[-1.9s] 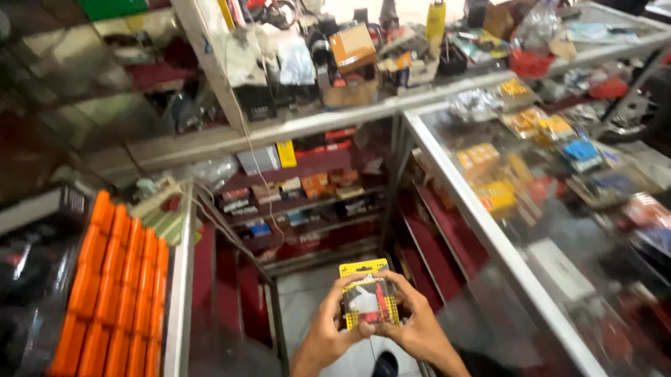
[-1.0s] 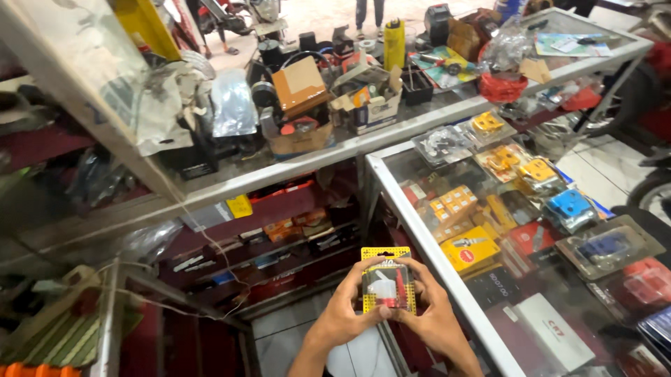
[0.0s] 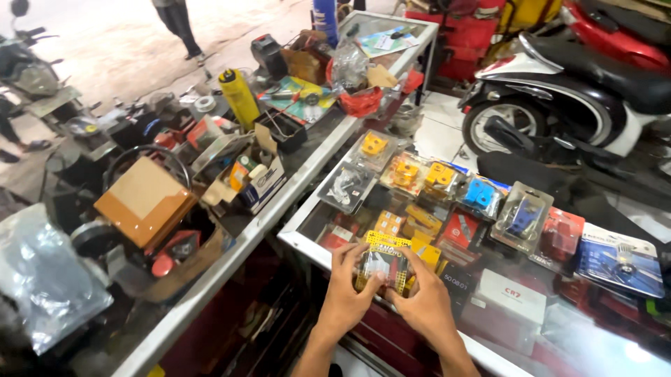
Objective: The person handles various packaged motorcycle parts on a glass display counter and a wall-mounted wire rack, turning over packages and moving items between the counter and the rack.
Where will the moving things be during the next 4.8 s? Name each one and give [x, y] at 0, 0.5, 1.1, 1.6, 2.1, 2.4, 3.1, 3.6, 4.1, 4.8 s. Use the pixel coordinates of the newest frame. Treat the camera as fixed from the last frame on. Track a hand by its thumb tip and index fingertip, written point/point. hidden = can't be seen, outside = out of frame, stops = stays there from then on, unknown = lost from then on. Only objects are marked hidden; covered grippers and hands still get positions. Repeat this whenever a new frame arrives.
yellow blister pack with red part: [383, 264] [382, 220] [386, 183] [395, 186] [395, 188] [393, 190] [393, 190] hidden hidden hidden
left hand: [381, 275]/[365, 243] [373, 234]/[362, 202] [377, 206]/[366, 172] [390, 208]/[377, 176] [392, 213]/[377, 178] [398, 206]/[387, 177] outside outside unknown
right hand: [385, 292]/[403, 250] [373, 230]/[401, 202] [378, 190]/[402, 167] [386, 190]/[411, 165] [385, 188]/[415, 160] [409, 199]/[425, 179] outside outside unknown

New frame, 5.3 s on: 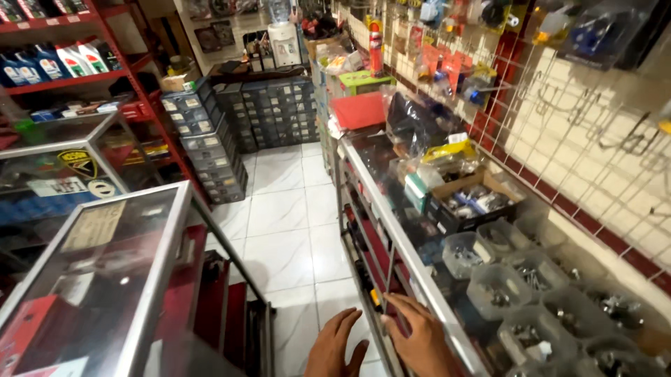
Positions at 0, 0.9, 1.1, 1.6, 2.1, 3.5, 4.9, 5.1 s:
yellow blister pack with blue part: [477, 89] [477, 89] [477, 89] [477, 89] [477, 89] [483, 83] [414, 130] [387, 144]
left hand: [364, 343]/[357, 312] [353, 216]/[352, 189] [335, 186]/[338, 161] [334, 157]/[337, 135] [360, 108]/[364, 92] [438, 40]/[442, 36] [389, 86]/[394, 83] [373, 104]/[375, 104]
right hand: [385, 315]/[387, 293] [375, 196]/[378, 183] [367, 169]/[373, 158] [372, 130]/[381, 119] [422, 92]/[437, 80] [453, 61]/[469, 55] [390, 88]/[405, 81] [376, 104]/[385, 97]

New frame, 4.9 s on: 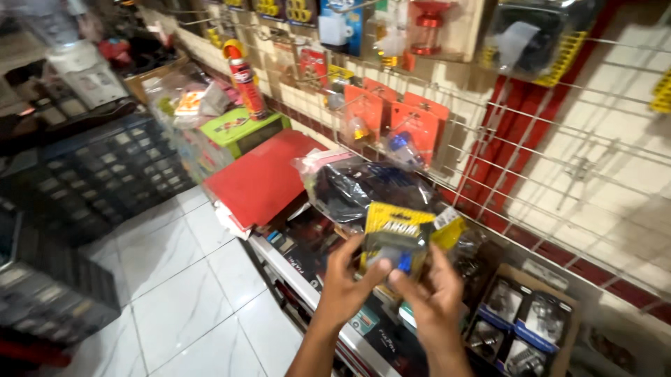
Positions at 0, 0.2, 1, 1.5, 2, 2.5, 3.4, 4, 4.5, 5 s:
yellow blister pack with blue part: [395, 245] [362, 280] outside outside outside hidden hidden hidden hidden hidden
left hand: [387, 263]/[384, 241] [362, 301]/[358, 287] outside outside unknown
right hand: [394, 272]/[408, 236] [373, 309]/[374, 271] outside outside unknown

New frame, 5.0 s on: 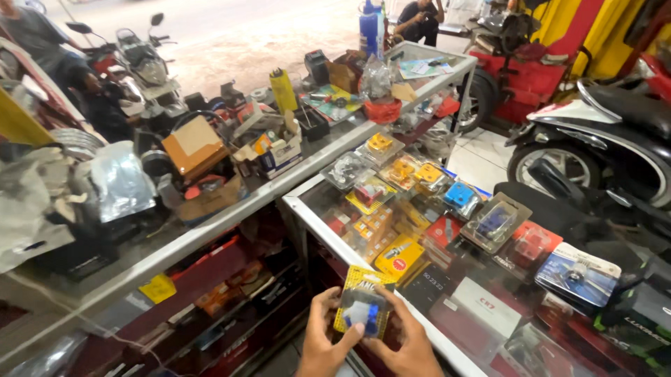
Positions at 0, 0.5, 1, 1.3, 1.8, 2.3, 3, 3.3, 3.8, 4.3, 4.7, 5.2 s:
yellow blister pack with blue part: [364, 304] [382, 256] [396, 200] [395, 181] [401, 182] [410, 189] [404, 194] [404, 194] hidden hidden hidden hidden
left hand: [360, 325]/[337, 289] [361, 267]/[360, 240] [352, 189]/[354, 168] [361, 170]/[367, 144] [370, 173]/[376, 149] [377, 176]/[382, 158] [368, 175]/[377, 158] [404, 198]/[415, 181] outside outside outside unknown
right hand: [364, 341]/[376, 288] [372, 274]/[399, 246] [382, 207]/[413, 192] [385, 184]/[408, 167] [394, 183]/[418, 167] [403, 188]/[428, 174] [416, 199]/[438, 182] [458, 235]/[482, 219] outside outside outside unknown

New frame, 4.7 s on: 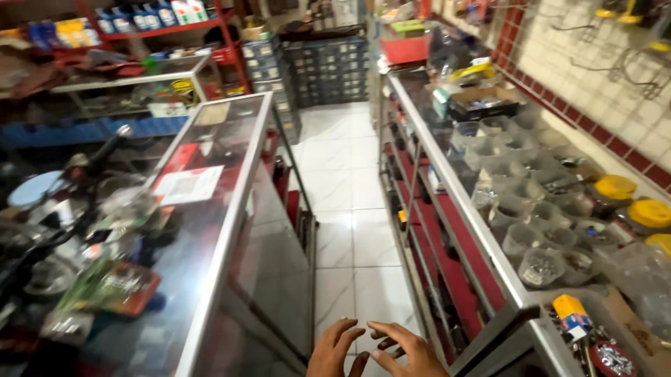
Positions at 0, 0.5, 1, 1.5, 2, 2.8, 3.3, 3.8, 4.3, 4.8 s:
left hand: [363, 351]/[359, 331] [362, 253]/[359, 230] [364, 222]/[360, 200] [388, 164]/[386, 145] [409, 131]/[410, 113] [404, 77]/[405, 65] [416, 53]/[419, 42] [441, 11]/[447, 4] outside outside
right hand: [376, 351]/[370, 321] [372, 244]/[378, 219] [369, 208]/[378, 184] [396, 151]/[405, 132] [414, 123]/[422, 105] [413, 74]/[421, 64] [428, 51]/[437, 42] [452, 20]/[462, 11] [465, 10]/outside [462, 9]/outside

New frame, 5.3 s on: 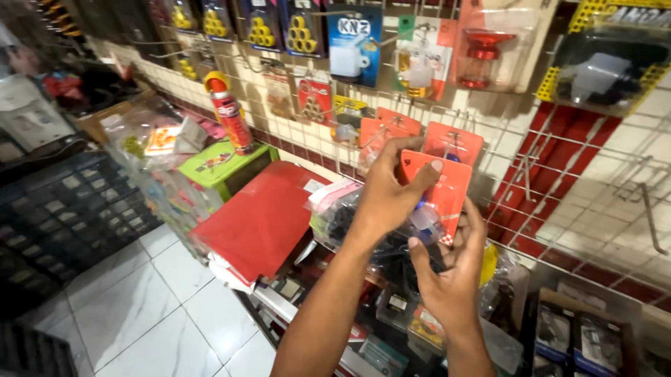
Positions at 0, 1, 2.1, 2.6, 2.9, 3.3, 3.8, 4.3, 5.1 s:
orange blister pack with blue part: [432, 199] outside outside hidden hidden hidden hidden hidden hidden
left hand: [439, 165]/[421, 139] outside unknown
right hand: [415, 239]/[464, 195] outside unknown

